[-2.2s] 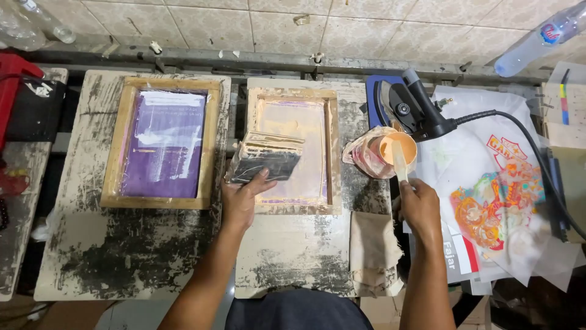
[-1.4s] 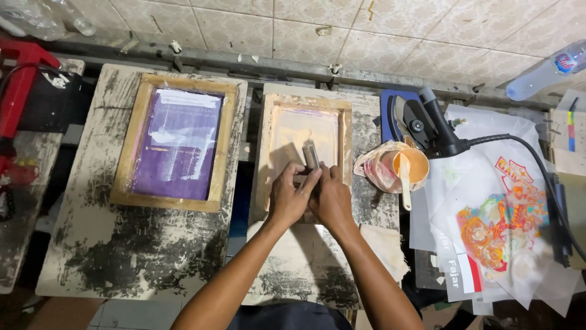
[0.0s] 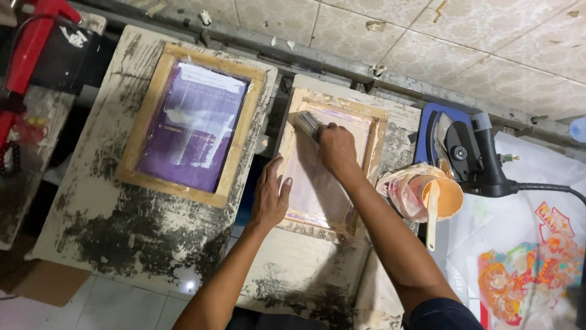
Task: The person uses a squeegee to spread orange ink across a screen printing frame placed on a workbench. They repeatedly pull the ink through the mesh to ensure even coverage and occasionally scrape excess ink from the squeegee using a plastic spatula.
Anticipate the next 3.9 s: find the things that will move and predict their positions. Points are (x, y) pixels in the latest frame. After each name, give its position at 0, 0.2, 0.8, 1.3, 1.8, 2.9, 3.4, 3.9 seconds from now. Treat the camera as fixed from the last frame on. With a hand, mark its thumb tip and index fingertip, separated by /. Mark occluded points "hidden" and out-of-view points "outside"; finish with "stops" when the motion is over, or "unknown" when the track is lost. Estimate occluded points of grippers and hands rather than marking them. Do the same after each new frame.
ink-stained squeegee: (313, 127) (315, 132) (319, 163) (316, 158) (314, 165) stops
right hand: (326, 148)/(325, 140) (336, 149)/(329, 139) (338, 179)/(332, 168) (331, 171)/(325, 161) (327, 175)/(326, 171) (335, 175)/(335, 173) stops

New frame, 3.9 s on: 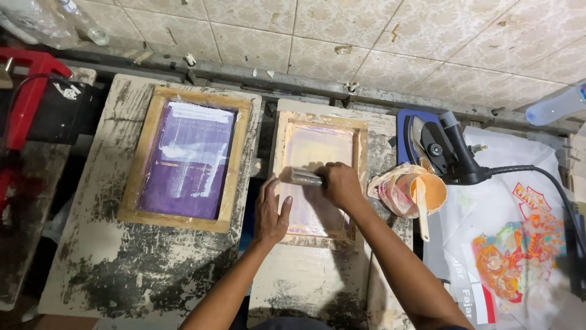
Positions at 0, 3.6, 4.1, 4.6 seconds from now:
ink-stained squeegee: (309, 178) (333, 150) (331, 146) (332, 152)
right hand: (326, 186)/(323, 183) (347, 168)/(344, 156) (344, 167)/(341, 157) (349, 171)/(341, 167)

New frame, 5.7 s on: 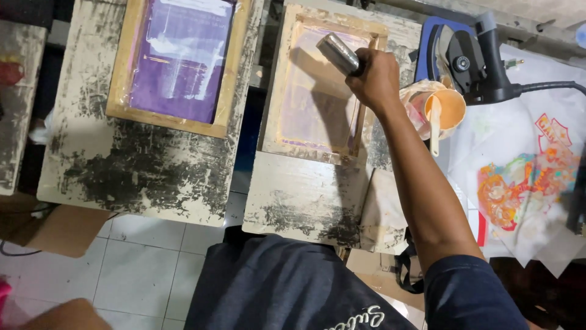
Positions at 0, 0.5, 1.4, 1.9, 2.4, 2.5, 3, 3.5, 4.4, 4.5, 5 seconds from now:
ink-stained squeegee: (341, 55) (337, 44) (336, 53) (330, 47) (322, 49) (323, 52) (324, 81) (324, 78) (321, 60) (317, 75) (322, 40)
right hand: (357, 82)/(351, 67) (348, 74)/(348, 63) (347, 79)/(348, 68) (344, 68)/(344, 56) (344, 52)/(333, 52) (341, 55)/(332, 48) (345, 83)/(332, 75) (339, 93)/(339, 84) (335, 69)/(332, 62) (327, 85)/(325, 78) (338, 50)/(337, 47)

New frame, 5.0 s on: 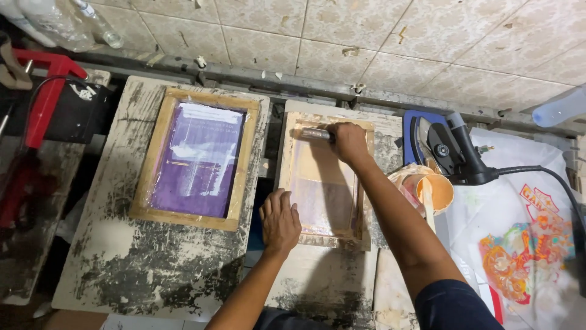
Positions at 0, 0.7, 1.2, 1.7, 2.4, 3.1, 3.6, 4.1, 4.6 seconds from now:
ink-stained squeegee: (318, 134) (318, 157) (320, 143) (319, 163) (319, 139) (314, 162) (317, 142) (319, 177) (319, 181)
right hand: (332, 141)/(331, 139) (329, 163)/(325, 159) (336, 150)/(334, 147) (336, 172)/(334, 171) (334, 146)/(332, 143) (326, 170)/(322, 161) (332, 148)/(331, 146) (336, 189)/(336, 186) (335, 190)/(335, 187)

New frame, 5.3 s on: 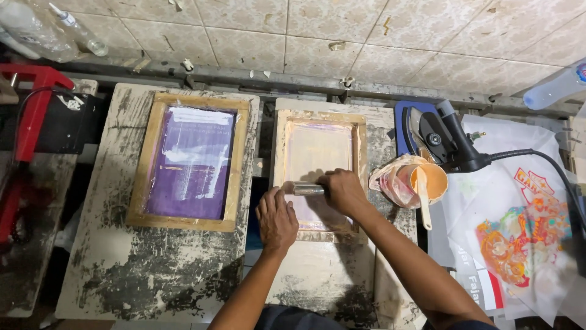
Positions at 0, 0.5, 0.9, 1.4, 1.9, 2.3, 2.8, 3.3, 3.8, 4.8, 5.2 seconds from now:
ink-stained squeegee: (310, 189) (309, 181) (310, 138) (314, 170) (315, 169) (311, 157) (310, 151) (309, 146) (310, 185) (314, 135) (315, 189)
right hand: (327, 194)/(326, 193) (322, 189)/(318, 182) (327, 144)/(325, 142) (330, 179)/(331, 176) (330, 176)/(328, 173) (328, 164)/(327, 162) (322, 154)/(320, 153) (327, 152)/(327, 153) (330, 189)/(328, 186) (330, 141)/(329, 139) (333, 197)/(332, 193)

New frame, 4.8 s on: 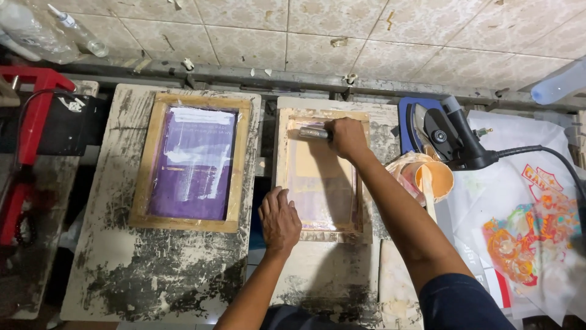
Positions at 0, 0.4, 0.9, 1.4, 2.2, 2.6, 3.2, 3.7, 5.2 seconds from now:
ink-stained squeegee: (316, 134) (317, 188) (313, 177) (311, 132) (310, 156) (321, 144) (321, 186) (315, 180) (321, 179)
right hand: (333, 140)/(332, 138) (335, 197)/(335, 193) (324, 185)/(322, 181) (326, 140)/(328, 137) (320, 163)/(318, 158) (338, 153)/(336, 149) (339, 196)/(337, 192) (330, 185)/(327, 182) (337, 186)/(336, 182)

